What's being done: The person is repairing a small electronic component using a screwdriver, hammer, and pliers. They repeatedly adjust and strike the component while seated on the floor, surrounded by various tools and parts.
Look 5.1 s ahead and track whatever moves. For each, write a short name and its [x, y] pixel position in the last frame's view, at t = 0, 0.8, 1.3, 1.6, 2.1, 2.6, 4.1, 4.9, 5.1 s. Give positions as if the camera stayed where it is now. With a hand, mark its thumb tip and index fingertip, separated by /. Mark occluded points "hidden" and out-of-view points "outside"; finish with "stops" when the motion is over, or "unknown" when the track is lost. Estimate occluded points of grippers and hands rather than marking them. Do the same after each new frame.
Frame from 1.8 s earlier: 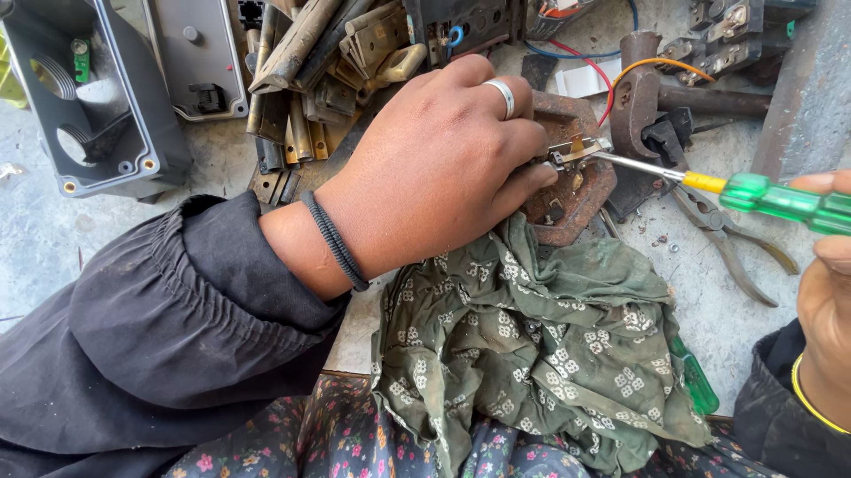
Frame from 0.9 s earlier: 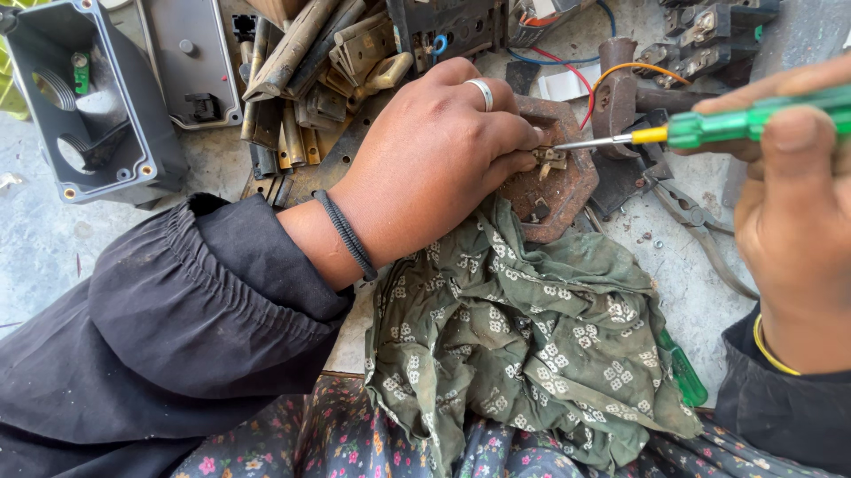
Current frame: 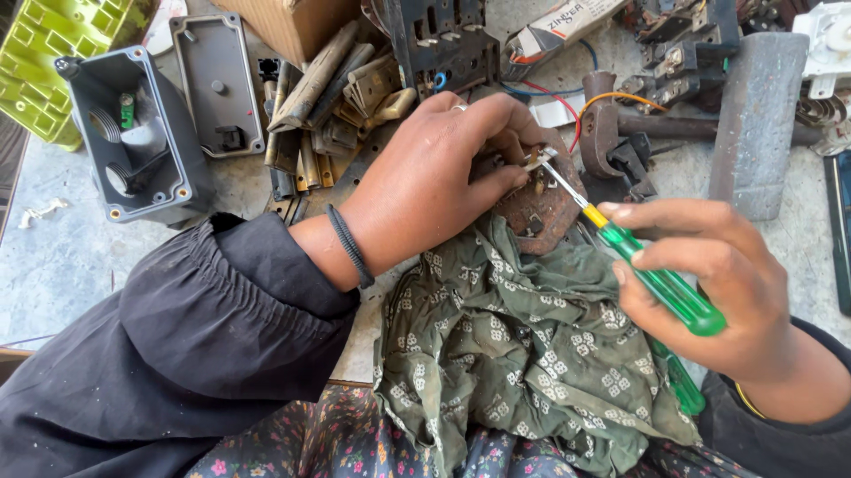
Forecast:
green screwdriver with yellow collar: [628, 247] [648, 227] [640, 223] [643, 229] [626, 223] [610, 212] [617, 222] [636, 224] [638, 218]
small metal switch component: [535, 161] [536, 132] [570, 169] [563, 180] [535, 155] [532, 139] [520, 113] [573, 214] [557, 218]
left hand: [522, 179]/[531, 134] [544, 163]/[566, 102] [541, 171]/[594, 147] [534, 146]/[607, 181] [560, 181]/[595, 134] [558, 164]/[592, 118] [541, 145]/[563, 89] [558, 250]/[586, 175] [556, 242]/[590, 169]
right hand: [618, 266]/[644, 254] [635, 284]/[648, 237] [618, 235]/[615, 182] [619, 248]/[631, 201] [606, 240]/[620, 188] [593, 225]/[593, 165] [601, 241]/[597, 193] [567, 241]/[602, 199] [564, 254]/[572, 215]

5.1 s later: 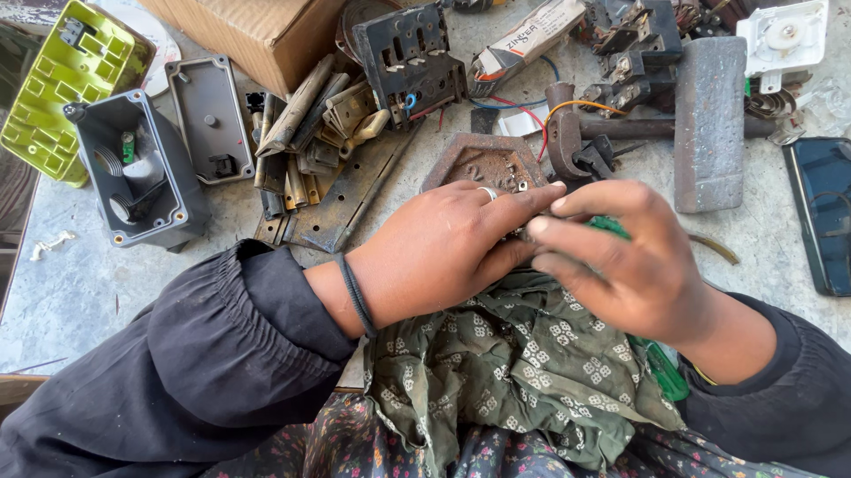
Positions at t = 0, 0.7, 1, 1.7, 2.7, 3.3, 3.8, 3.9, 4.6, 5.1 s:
green screwdriver with yellow collar: [605, 226] [602, 225] [600, 231] [557, 213] [576, 219] [625, 244] [587, 215] [589, 215] [572, 214] hidden
small metal switch component: [529, 231] [540, 226] [545, 228] [533, 227] [538, 221] [553, 211] [565, 246] [562, 256] [542, 225] [553, 236]
left hand: [531, 254]/[556, 183] [542, 257]/[523, 225] [541, 251]/[529, 221] [537, 253]/[528, 220] [533, 234]/[516, 207] [538, 224]/[542, 198] [543, 257]/[558, 225] [541, 251]/[558, 228] [526, 242]/[554, 190] [532, 252]/[553, 204]
right hand: [541, 264]/[541, 227] [548, 255]/[558, 220] [540, 268]/[574, 241] [540, 269]/[552, 227] [577, 246]/[579, 228] [560, 265]/[605, 218] [584, 248]/[590, 226] [585, 249]/[586, 228] [553, 287]/[576, 231] [546, 282]/[572, 222]

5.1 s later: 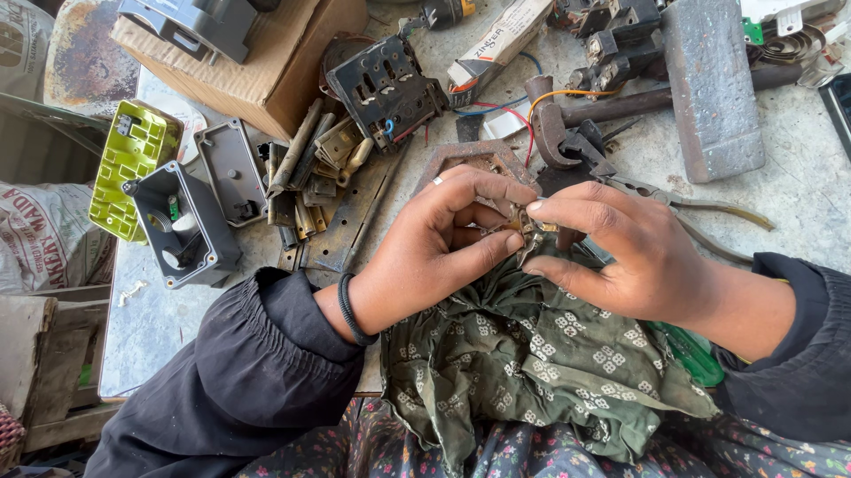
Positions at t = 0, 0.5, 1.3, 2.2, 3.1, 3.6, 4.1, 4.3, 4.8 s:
left hand: [512, 245]/[525, 195] [507, 239]/[527, 190] [516, 251]/[529, 203] [530, 281]/[533, 203] [531, 275]/[529, 206] [514, 237]/[521, 213] [503, 220]/[520, 209] [501, 219]/[514, 205] [515, 244]/[521, 219]
right hand: [535, 271]/[541, 210] [546, 258]/[544, 203] [547, 241]/[545, 212] [537, 250]/[546, 215] [529, 251]/[543, 216] [528, 251]/[540, 215] [527, 253]/[542, 210] [530, 255]/[545, 211] [543, 249]/[549, 219]

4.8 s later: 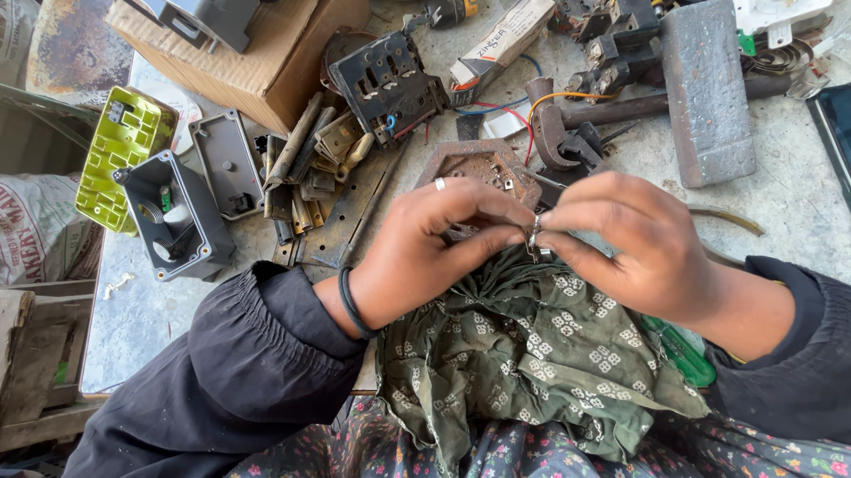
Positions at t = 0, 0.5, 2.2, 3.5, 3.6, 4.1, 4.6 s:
left hand: [515, 240]/[522, 215] [521, 254]/[524, 230] [529, 245]/[546, 219] [501, 221]/[512, 189] [497, 220]/[507, 187] [487, 242]/[498, 216] [467, 226]/[472, 194]
right hand: [542, 246]/[550, 215] [565, 243]/[559, 234] outside unknown

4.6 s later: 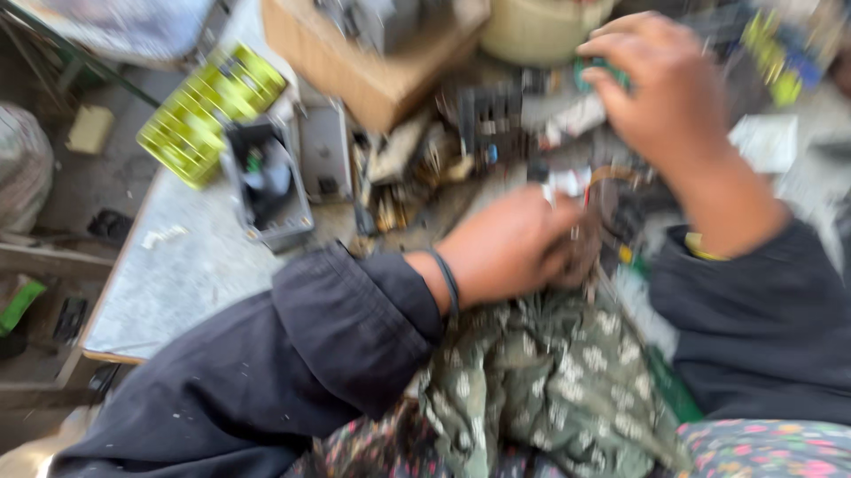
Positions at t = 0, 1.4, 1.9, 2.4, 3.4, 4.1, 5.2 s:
small metal switch component: hidden [588, 292] [588, 293] [599, 292] [610, 278] [608, 266] [602, 271]
left hand: [564, 250]/[578, 225] [567, 277]/[580, 267] [556, 230]/[582, 226] [566, 262]/[572, 245] [615, 294]/[640, 236] [594, 276]/[638, 242] [601, 261]/[605, 239]
right hand: [595, 82]/[597, 66] [612, 297]/[615, 274] [615, 300]/[614, 277] [623, 298]/[623, 281] [635, 281]/[645, 259] [629, 280]/[647, 268] [614, 300]/[617, 260]

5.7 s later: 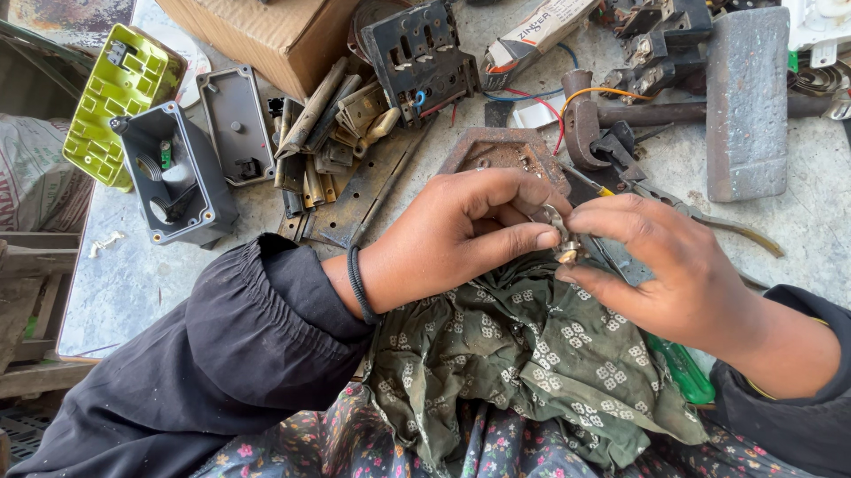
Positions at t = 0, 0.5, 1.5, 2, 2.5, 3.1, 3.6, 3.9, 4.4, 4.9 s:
small metal switch component: [564, 239] [568, 281] [559, 226] [566, 231] [571, 239] [533, 204] [531, 204] [520, 205] [513, 206] [524, 190]
left hand: [547, 241]/[561, 210] [554, 289]/[572, 251] [549, 251]/[525, 227] [556, 270]/[546, 227] [553, 294]/[579, 201] [512, 207]/[541, 174] [524, 235]/[538, 179] [508, 210]/[534, 177] [507, 199]/[504, 174] [513, 196]/[516, 168]
right hand: [569, 280]/[576, 224] [569, 311]/[582, 272] [580, 291]/[615, 220] [592, 251]/[597, 228] [598, 236]/[601, 225] [628, 222]/[652, 195] [711, 143]/[723, 132] [670, 149]/[668, 109] [690, 139]/[676, 121] [681, 128]/[675, 108]

